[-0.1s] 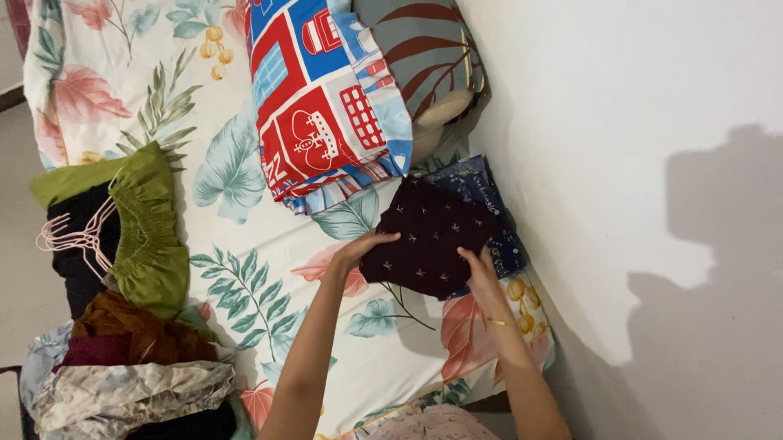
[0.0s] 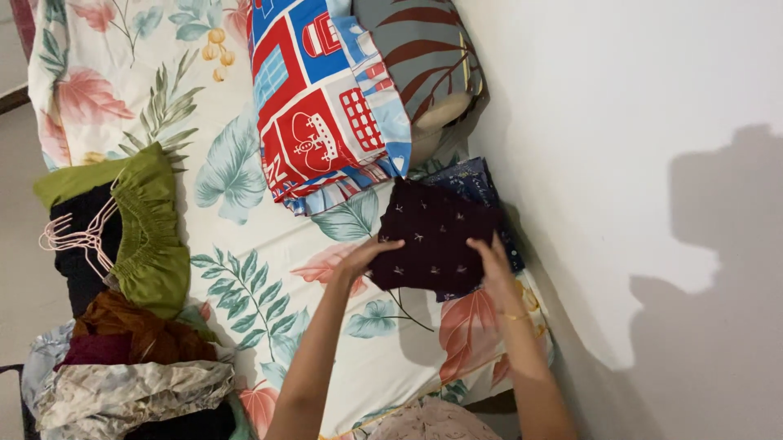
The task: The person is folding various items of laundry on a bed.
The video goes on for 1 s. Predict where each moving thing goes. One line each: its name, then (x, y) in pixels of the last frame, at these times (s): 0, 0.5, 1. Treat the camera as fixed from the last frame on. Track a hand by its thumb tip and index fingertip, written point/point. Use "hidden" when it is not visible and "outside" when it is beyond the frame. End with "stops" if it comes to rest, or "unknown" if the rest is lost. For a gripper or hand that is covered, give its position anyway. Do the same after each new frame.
folded dark maroon patterned garment: (436, 236) (450, 217) (449, 214)
left hand: (403, 244)/(406, 235) (433, 240)/(418, 228) (426, 247)/(408, 243)
right hand: (471, 241)/(475, 219) (481, 202)/(499, 191) (480, 204)/(491, 180)

